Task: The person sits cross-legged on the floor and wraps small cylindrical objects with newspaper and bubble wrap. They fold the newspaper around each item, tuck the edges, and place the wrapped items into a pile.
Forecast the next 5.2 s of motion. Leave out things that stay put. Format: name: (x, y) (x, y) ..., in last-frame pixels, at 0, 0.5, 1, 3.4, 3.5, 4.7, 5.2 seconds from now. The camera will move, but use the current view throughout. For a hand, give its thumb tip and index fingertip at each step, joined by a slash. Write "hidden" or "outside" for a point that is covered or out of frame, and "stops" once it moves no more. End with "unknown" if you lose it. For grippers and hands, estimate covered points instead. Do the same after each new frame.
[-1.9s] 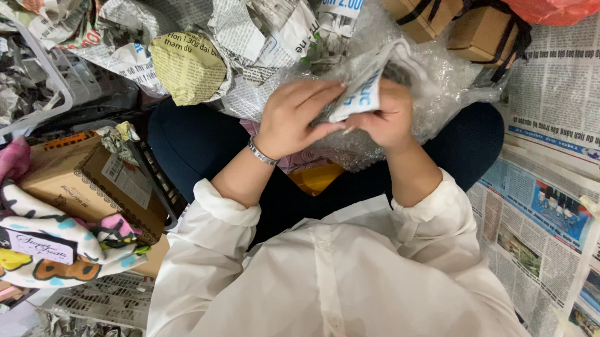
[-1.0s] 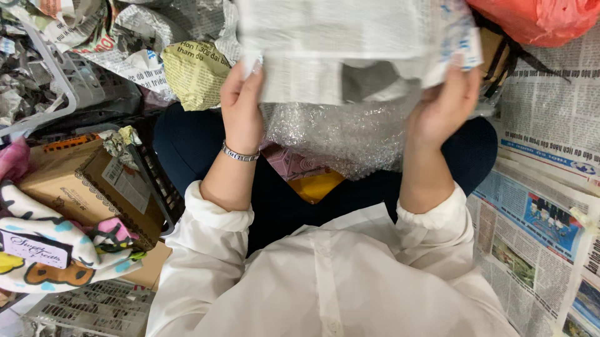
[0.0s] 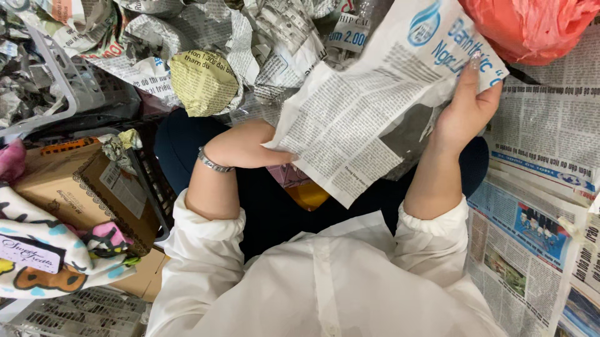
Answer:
newspaper sheet with blue headline: (375, 101) (370, 94) (362, 89) (354, 68) (354, 75) (350, 102) (350, 102)
clear drinking glass: hidden hidden hidden hidden outside (385, 87) (420, 73)
small crumpled newspaper piece: hidden hidden hidden hidden hidden (273, 68) (302, 58)
left hand: (288, 159)/(276, 152) (292, 104)/(287, 116) (296, 110)/(294, 111) outside outside (262, 101)/(259, 83) (308, 68)/(308, 51)
right hand: (475, 63)/(482, 48) (464, 56)/(492, 44) (344, 110)/(354, 68) (343, 111)/(342, 69) (344, 115)/(343, 71) (355, 115)/(409, 64) (381, 99)/(440, 62)

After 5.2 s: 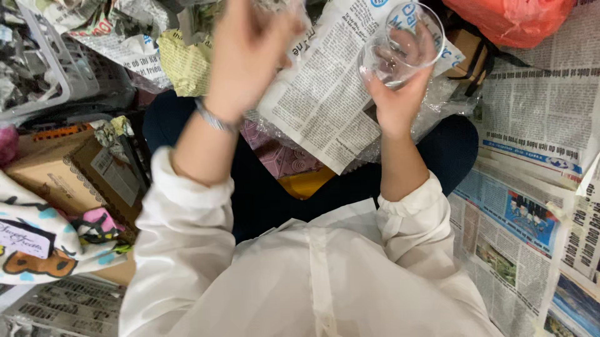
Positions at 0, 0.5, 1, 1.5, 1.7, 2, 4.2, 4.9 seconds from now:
newspaper sheet with blue headline: (337, 80) (330, 96) (327, 134) (345, 136) (345, 121) (341, 123) (318, 86) (336, 132)
clear drinking glass: (401, 45) (355, 129) (347, 145) (348, 160) (346, 140) (340, 137) hidden hidden
left hand: (287, 30)/(288, 15) (313, 152)/(330, 126) (311, 172)/(319, 164) (334, 151)/(334, 140) (343, 131)/(348, 116) (337, 118)/(338, 108) (280, 147)/(271, 131) (329, 182)/(304, 115)
right hand: (364, 73)/(420, 33) (340, 147)/(373, 107) (340, 161)/(384, 128) (341, 180)/(369, 161) (331, 159)/(349, 139) (338, 153)/(352, 123) (335, 113)/(345, 84) (331, 163)/(325, 114)

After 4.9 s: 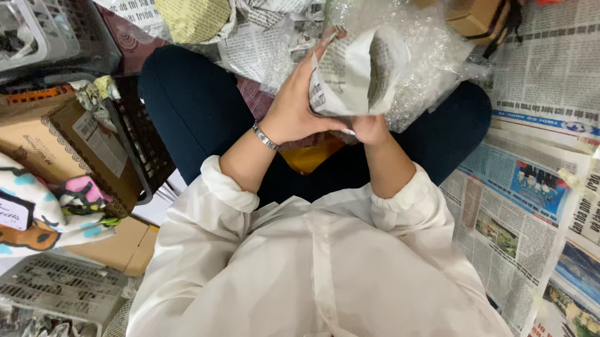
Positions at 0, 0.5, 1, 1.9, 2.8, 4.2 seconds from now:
newspaper sheet with blue headline: (356, 75) (335, 70) (320, 71) (322, 69) (320, 116) (320, 116)
left hand: (347, 131)/(326, 44) (326, 105)/(300, 42) (322, 98)/(308, 39) (311, 94)/(322, 45) (318, 135)/(330, 100) (312, 130)/(327, 104)
right hand: (351, 107)/(344, 56) (354, 100)/(377, 74) (328, 96)/(333, 80) (335, 73)/(336, 74) (312, 129)/(323, 116) (303, 129)/(323, 116)

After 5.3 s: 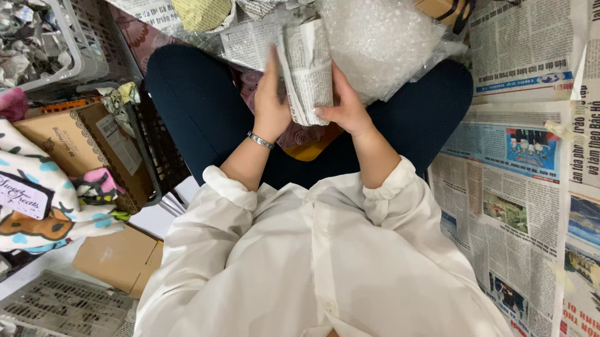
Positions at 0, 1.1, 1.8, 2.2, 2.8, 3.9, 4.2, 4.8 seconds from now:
newspaper sheet with blue headline: (307, 70) (302, 81) (234, 46) (239, 41) (254, 46) (269, 42) (268, 49) (271, 48)
left hand: (302, 91)/(268, 54) (315, 109)/(304, 61) (266, 67)/(244, 47) (267, 57)/(246, 42) (278, 60)/(261, 46) (297, 71)/(271, 44) stops
right hand: (317, 111)/(324, 58) (320, 102)/(333, 41) (353, 49)/(362, 56) (341, 68)/(343, 53) (352, 52)/(355, 52) (347, 57)/(345, 48) (336, 57)/(336, 50) (327, 77)/(334, 45)

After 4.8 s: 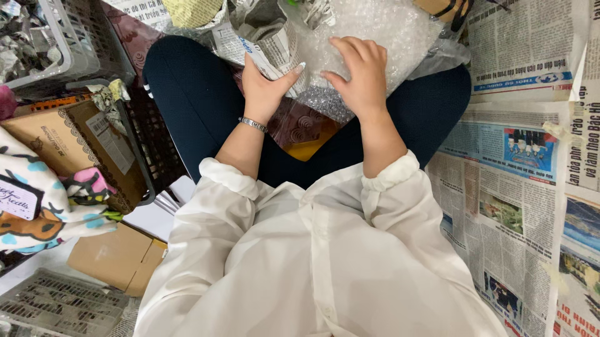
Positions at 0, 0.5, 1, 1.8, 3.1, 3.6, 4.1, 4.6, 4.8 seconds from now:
newspaper sheet with blue headline: (269, 47) (271, 46) (272, 47) (302, 60) (297, 64) (301, 67) (298, 64) (298, 61) (300, 57)
left hand: (300, 69)/(274, 43) (301, 71)/(274, 44) (303, 71)/(272, 39) (318, 84)/(289, 39) (318, 85)/(291, 37) (317, 88)/(292, 38) (316, 87)/(300, 42) (316, 83)/(292, 40) (311, 74)/(291, 40)
right hand: (326, 76)/(333, 45) (336, 58)/(336, 60) (339, 77)/(349, 45) (330, 72)/(337, 39) (311, 49)/(301, 32) (310, 90)/(303, 55) (304, 71)/(309, 60) (275, 91)/(305, 65) (292, 71)/(303, 64)

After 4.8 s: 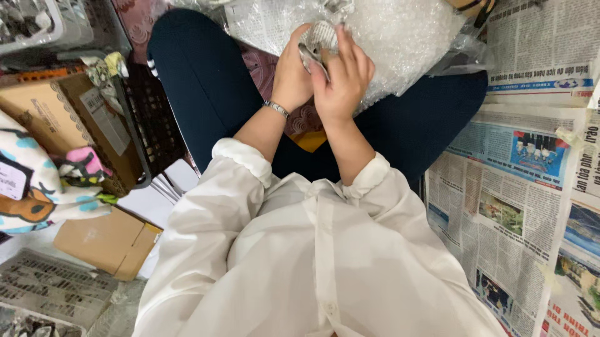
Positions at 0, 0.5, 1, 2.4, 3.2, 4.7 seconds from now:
newspaper sheet with blue headline: (319, 45) (318, 52) (321, 55) (318, 53) (332, 52) (310, 51)
left hand: (327, 64)/(310, 26) (335, 78)/(304, 22) (330, 86)/(318, 25) (329, 79)/(318, 23) (333, 79)/(325, 21) (324, 96)/(302, 28)
right hand: (310, 60)/(322, 53) (321, 59)/(320, 39) (322, 62)/(321, 43) (324, 71)/(319, 51) (351, 44)/(373, 3) (301, 49)/(304, 33)

